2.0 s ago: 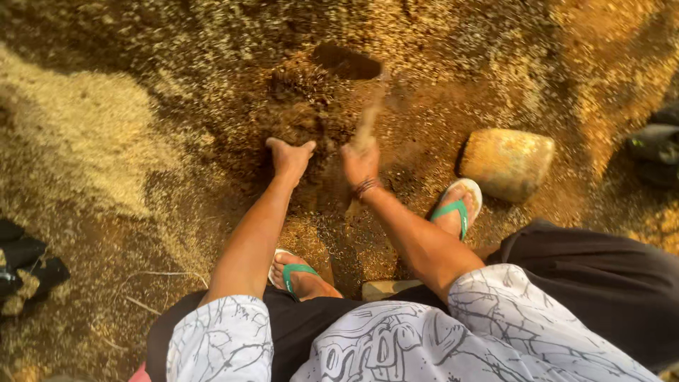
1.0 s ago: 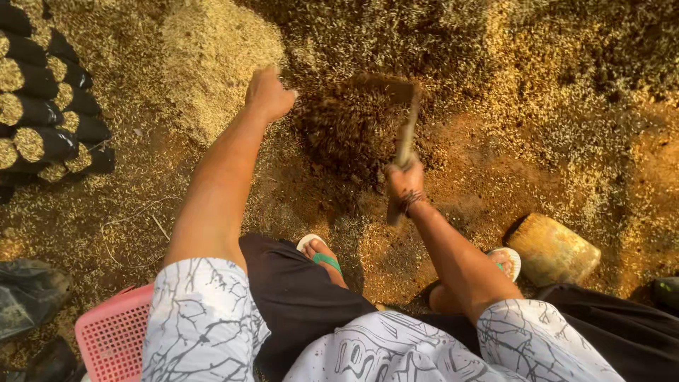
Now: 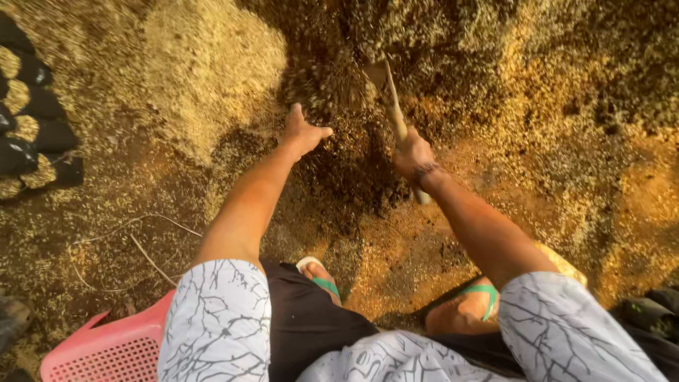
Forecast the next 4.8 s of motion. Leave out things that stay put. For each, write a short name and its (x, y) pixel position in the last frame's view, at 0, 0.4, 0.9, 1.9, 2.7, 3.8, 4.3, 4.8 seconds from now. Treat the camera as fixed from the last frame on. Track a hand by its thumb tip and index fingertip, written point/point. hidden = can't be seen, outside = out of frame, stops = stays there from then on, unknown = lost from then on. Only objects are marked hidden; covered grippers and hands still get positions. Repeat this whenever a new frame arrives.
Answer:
small hand hoe with wooden handle: (396, 111) (467, 81) (439, 103) (435, 46) (400, 123) (437, 145) (440, 149) (476, 174)
left hand: (329, 132)/(294, 105) (332, 134)/(306, 105) (329, 133)/(304, 106) (320, 124)/(283, 95) (327, 127)/(292, 98) (327, 127)/(282, 107) (324, 136)/(282, 114) (324, 142)/(284, 114)
right hand: (398, 151)/(405, 140) (424, 140)/(432, 134) (414, 151)/(424, 140) (406, 95)/(416, 82) (396, 164)/(400, 154) (416, 176)/(422, 170) (417, 171)/(420, 169) (433, 175)/(435, 172)

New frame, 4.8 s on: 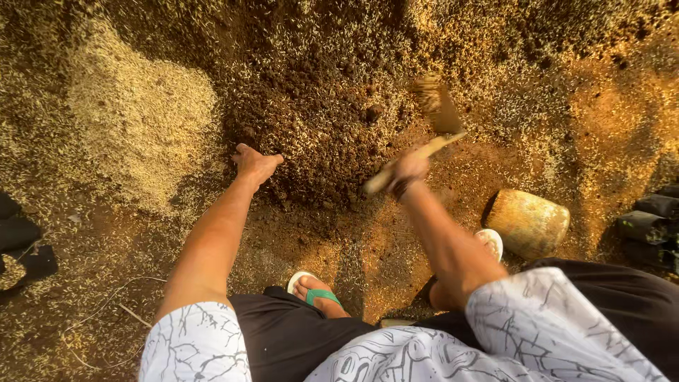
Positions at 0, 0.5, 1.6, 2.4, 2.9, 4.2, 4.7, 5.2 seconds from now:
small hand hoe with wooden handle: (431, 146) (413, 100) (382, 112) (319, 114) (356, 139) (352, 129) (418, 140) (415, 175)
left hand: (280, 160)/(235, 146) (274, 148)/(226, 142) (255, 155)/(237, 150) (245, 138)/(226, 123) (238, 145)/(222, 124) (248, 200)/(241, 196) (299, 152)/(279, 115) (271, 139)/(265, 147)
right hand: (392, 159)/(394, 156) (385, 118)/(382, 123) (359, 145)/(369, 138) (336, 153)/(337, 145) (357, 181)/(361, 171) (353, 169)/(356, 157) (407, 162)/(396, 173) (401, 212)/(401, 210)

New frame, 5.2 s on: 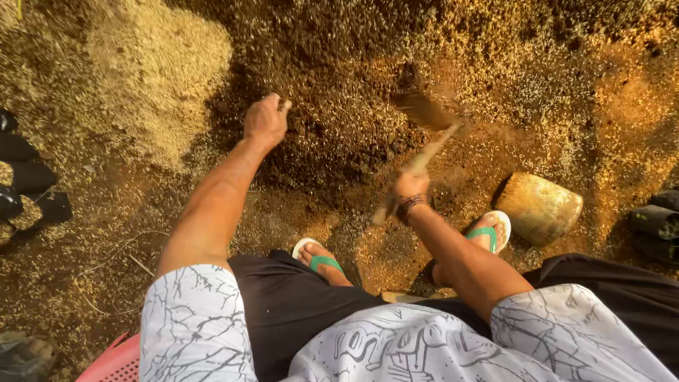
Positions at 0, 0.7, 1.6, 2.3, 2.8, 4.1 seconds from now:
small hand hoe with wooden handle: (429, 153) (345, 82) (279, 65) (380, 123) (367, 172) (288, 45)
left hand: (286, 106)/(280, 114) (228, 95)/(200, 105) (226, 85)/(226, 95) (280, 90)/(244, 84) (301, 114)/(256, 117) (201, 92)/(202, 113)
right hand: (411, 189)/(411, 187) (355, 126)/(356, 113) (305, 95)/(307, 99) (387, 161)/(390, 149) (356, 188)/(355, 190) (310, 90)/(308, 75)

